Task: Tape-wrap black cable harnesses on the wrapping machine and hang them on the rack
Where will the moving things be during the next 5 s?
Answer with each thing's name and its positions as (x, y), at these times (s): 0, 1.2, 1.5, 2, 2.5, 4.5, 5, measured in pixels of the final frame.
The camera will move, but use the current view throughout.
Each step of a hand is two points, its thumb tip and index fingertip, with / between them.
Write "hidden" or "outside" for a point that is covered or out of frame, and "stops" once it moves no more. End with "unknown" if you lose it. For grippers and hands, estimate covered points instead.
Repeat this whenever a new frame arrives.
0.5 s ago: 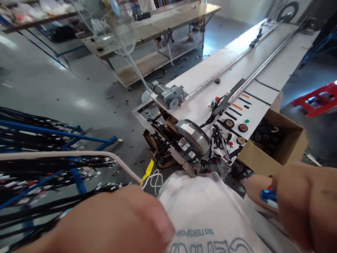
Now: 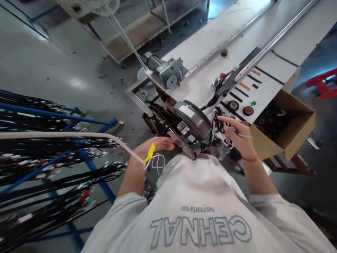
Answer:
small blue snips: hidden hidden hidden hidden (194, 159) (149, 164) (164, 161)
grey and black crimping pliers: hidden hidden hidden hidden hidden (187, 147) (171, 160)
right hand: (224, 125)/(218, 120) (200, 114)/(204, 123) (203, 117)/(204, 124) (212, 121)/(213, 124) (206, 145)/(201, 144) (180, 151)/(184, 157) (166, 170)/(167, 155)

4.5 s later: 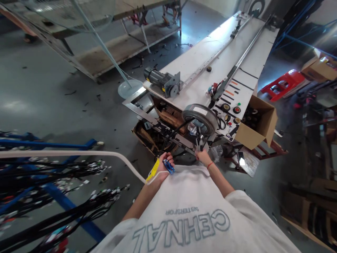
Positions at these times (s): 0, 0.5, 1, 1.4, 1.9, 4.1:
small blue snips: (168, 167) (183, 160) (189, 156) (204, 152) (190, 164) (147, 177)
grey and black crimping pliers: (201, 143) (190, 158) (195, 151) (213, 137) (220, 135) (198, 128)
left hand: (168, 153)/(168, 155) (189, 150)/(186, 145) (188, 139)/(188, 139) (200, 136)/(204, 138) (199, 154)/(200, 151) (153, 163)/(153, 160)
right hand: (196, 148)/(199, 153) (187, 167)/(184, 154) (195, 161)/(197, 151) (215, 137)/(223, 132) (233, 126)/(228, 131) (196, 122)/(198, 128)

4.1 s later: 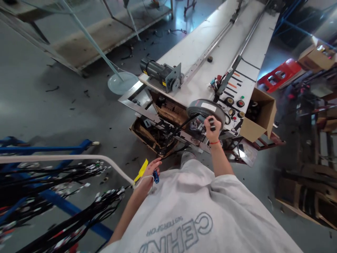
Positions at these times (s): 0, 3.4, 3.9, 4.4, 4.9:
small blue snips: (156, 176) (166, 154) (163, 157) stops
grey and black crimping pliers: (210, 126) (221, 119) (217, 114) (218, 115) (218, 117)
left hand: (160, 162)/(160, 159) (172, 142)/(170, 140) (168, 145)/(167, 142) stops
right hand: (209, 120)/(209, 125) (222, 113)/(215, 118) (220, 110)/(213, 115) unknown

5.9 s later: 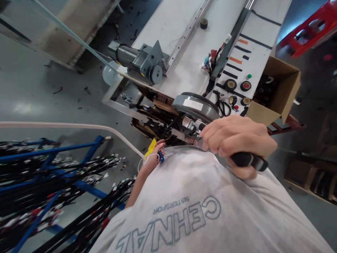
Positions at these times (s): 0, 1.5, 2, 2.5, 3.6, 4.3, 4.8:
small blue snips: (161, 156) (145, 155) (145, 156) (146, 156) outside outside outside
grey and black crimping pliers: (226, 146) (195, 122) (192, 125) (186, 128) (77, 140) outside outside
left hand: (164, 144)/(163, 141) (159, 144)/(159, 141) (158, 143)/(158, 139) (159, 142)/(159, 138) (92, 169)/(93, 168) (12, 191)/(11, 187) outside
right hand: (234, 181)/(222, 169) (190, 122)/(189, 122) (186, 122)/(186, 125) (183, 140)/(184, 138) (62, 143)/(95, 148) outside outside

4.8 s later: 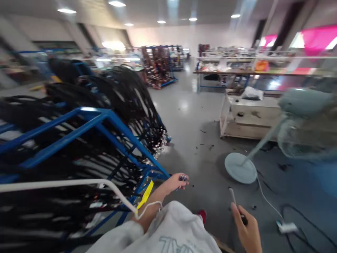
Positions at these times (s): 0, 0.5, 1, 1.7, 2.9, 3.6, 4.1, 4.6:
small blue snips: (183, 180) (215, 129) (252, 111) (269, 106) hidden hidden hidden hidden
grey and black crimping pliers: (236, 207) (249, 162) (258, 142) (259, 166) hidden hidden hidden hidden
left hand: (189, 184)/(187, 181) (214, 135)/(211, 138) (250, 119)/(251, 119) (247, 176)/(263, 176) unknown
right hand: (232, 208)/(236, 223) (252, 154)/(254, 167) (260, 138)/(257, 147) (263, 157)/(254, 162) unknown

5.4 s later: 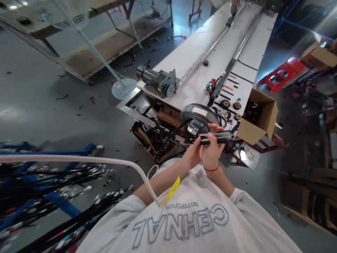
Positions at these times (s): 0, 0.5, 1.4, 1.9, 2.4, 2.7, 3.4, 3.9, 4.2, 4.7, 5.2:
grey and black crimping pliers: (211, 138) (210, 124) (204, 123) (192, 154) (209, 117) (222, 124) (169, 142) (92, 172) (53, 193) (6, 182) (2, 146)
left hand: (200, 138)/(208, 135) (157, 148)/(160, 144) (156, 147)/(158, 143) (158, 148)/(160, 144) (160, 148)/(163, 145) (160, 148)/(163, 145) (139, 156)/(141, 153) (64, 209)/(70, 203) (38, 194)/(65, 179) outside/(22, 172) outside/(34, 147)
right hand: (210, 133)/(212, 127) (209, 116)/(207, 123) (211, 106)/(212, 111) (182, 155)/(185, 154) (205, 117)/(206, 123) (205, 123)/(206, 128) (164, 144)/(160, 143) (85, 168)/(81, 167) (16, 198)/(46, 185) outside/(1, 184) (34, 151)/(8, 156)

